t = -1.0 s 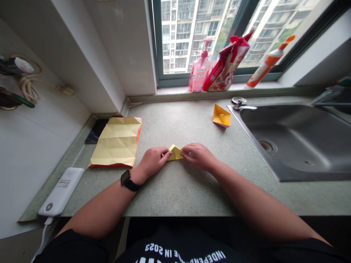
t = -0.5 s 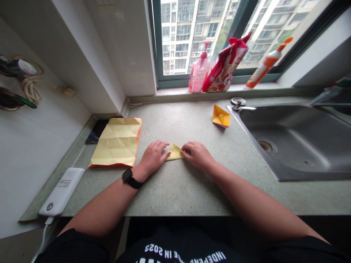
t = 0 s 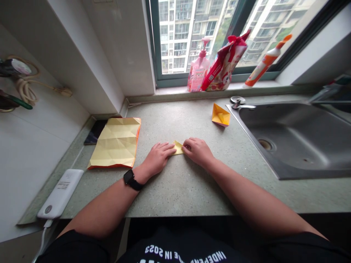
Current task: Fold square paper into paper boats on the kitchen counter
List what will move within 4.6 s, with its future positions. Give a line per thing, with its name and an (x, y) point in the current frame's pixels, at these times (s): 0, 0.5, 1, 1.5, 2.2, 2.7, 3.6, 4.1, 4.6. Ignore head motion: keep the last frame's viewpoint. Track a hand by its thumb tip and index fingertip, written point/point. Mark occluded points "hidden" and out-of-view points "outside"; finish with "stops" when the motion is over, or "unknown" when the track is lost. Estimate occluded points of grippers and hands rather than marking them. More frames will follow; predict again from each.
left hand: (169, 155)/(177, 152) (169, 154)/(177, 151) (170, 155)/(179, 156) (167, 159)/(179, 157) (163, 156)/(169, 160) (155, 158)/(162, 162) (172, 161)/(179, 158) (175, 164)/(180, 156) (174, 164)/(178, 157)
right hand: (183, 147)/(184, 149) (181, 155)/(177, 153) (181, 155)/(178, 156) (181, 157)/(179, 159) (188, 155)/(187, 161) (192, 155)/(191, 161) (186, 156)/(184, 158) (185, 157)/(181, 158) (182, 157)/(178, 158)

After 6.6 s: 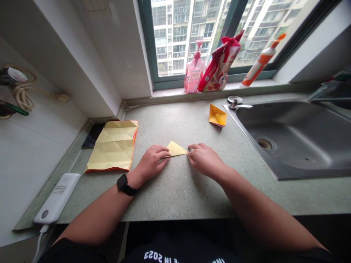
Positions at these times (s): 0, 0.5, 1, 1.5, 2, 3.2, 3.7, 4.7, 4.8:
left hand: (169, 159)/(172, 157) (167, 159)/(171, 159) (163, 159)/(166, 158) (164, 160)/(165, 156) (164, 158)/(165, 145) (165, 157)/(165, 139) (170, 163)/(170, 143) stops
right hand: (189, 156)/(189, 162) (181, 159)/(174, 148) (182, 157)/(173, 146) (179, 155)/(174, 140) (178, 154)/(174, 141) (176, 156)/(171, 143) (173, 163)/(170, 145) (179, 154)/(173, 147) (180, 153)/(173, 146)

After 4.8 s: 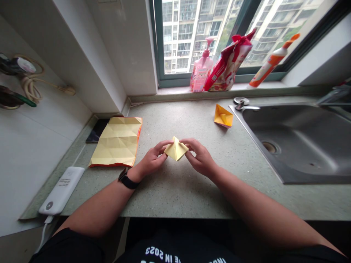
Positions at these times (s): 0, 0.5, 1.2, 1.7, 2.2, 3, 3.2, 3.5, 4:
small folded pale yellow paper: (176, 150) (176, 152) (177, 155) (178, 155) (176, 161) (172, 150) (173, 150) (173, 149) (176, 148)
left hand: (169, 154)/(175, 143) (171, 157)/(174, 154) (172, 157)/(173, 157) (172, 160)/(174, 158) (174, 162)/(175, 160) (172, 154)/(171, 158) (172, 154)/(171, 158) (173, 153)/(173, 151) (170, 154)/(175, 147)
right hand: (185, 151)/(179, 144) (183, 152)/(179, 150) (176, 161)/(174, 149) (181, 153)/(177, 153) (180, 156)/(175, 159) (176, 160)/(175, 160) (175, 160)/(177, 162) (179, 156)/(181, 158) (186, 150)/(184, 152)

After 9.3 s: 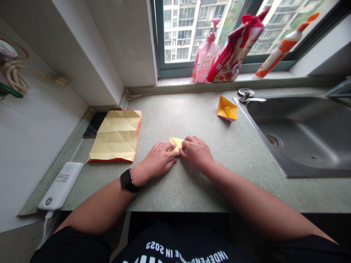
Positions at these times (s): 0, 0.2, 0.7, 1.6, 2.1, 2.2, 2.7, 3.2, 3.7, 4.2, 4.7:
left hand: (175, 160)/(179, 157) (176, 160)/(179, 157) (176, 159)/(179, 157) (176, 157)/(180, 153) (176, 158)/(178, 151) (176, 158)/(178, 151) (173, 157)/(178, 156) (171, 149)/(173, 148) (171, 149)/(176, 146) (175, 154)/(176, 148) (173, 147)/(173, 143)
right hand: (182, 148)/(184, 152) (181, 147)/(184, 152) (181, 146)/(183, 151) (185, 152)/(181, 154) (186, 154)/(182, 157) (186, 154)/(183, 158) (188, 155)/(183, 157) (187, 153)/(182, 155) (191, 148)/(180, 147) (186, 150)/(180, 147) (187, 142)/(181, 142)

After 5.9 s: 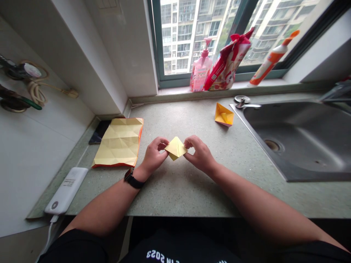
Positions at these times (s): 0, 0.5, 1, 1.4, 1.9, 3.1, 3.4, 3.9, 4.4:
small folded pale yellow paper: (176, 148) (176, 147) (175, 142) (175, 142) (175, 149) (181, 158) stops
left hand: (170, 150)/(168, 146) (173, 148)/(170, 147) (176, 154)/(175, 147) (168, 147)/(171, 146) (172, 152)/(173, 151) (174, 154)/(170, 154) (173, 153)/(170, 155) stops
right hand: (185, 151)/(185, 147) (181, 149)/(181, 147) (180, 156)/(176, 144) (182, 149)/(180, 141) (185, 148)/(183, 151) (185, 150)/(187, 154) (185, 151)/(187, 155) stops

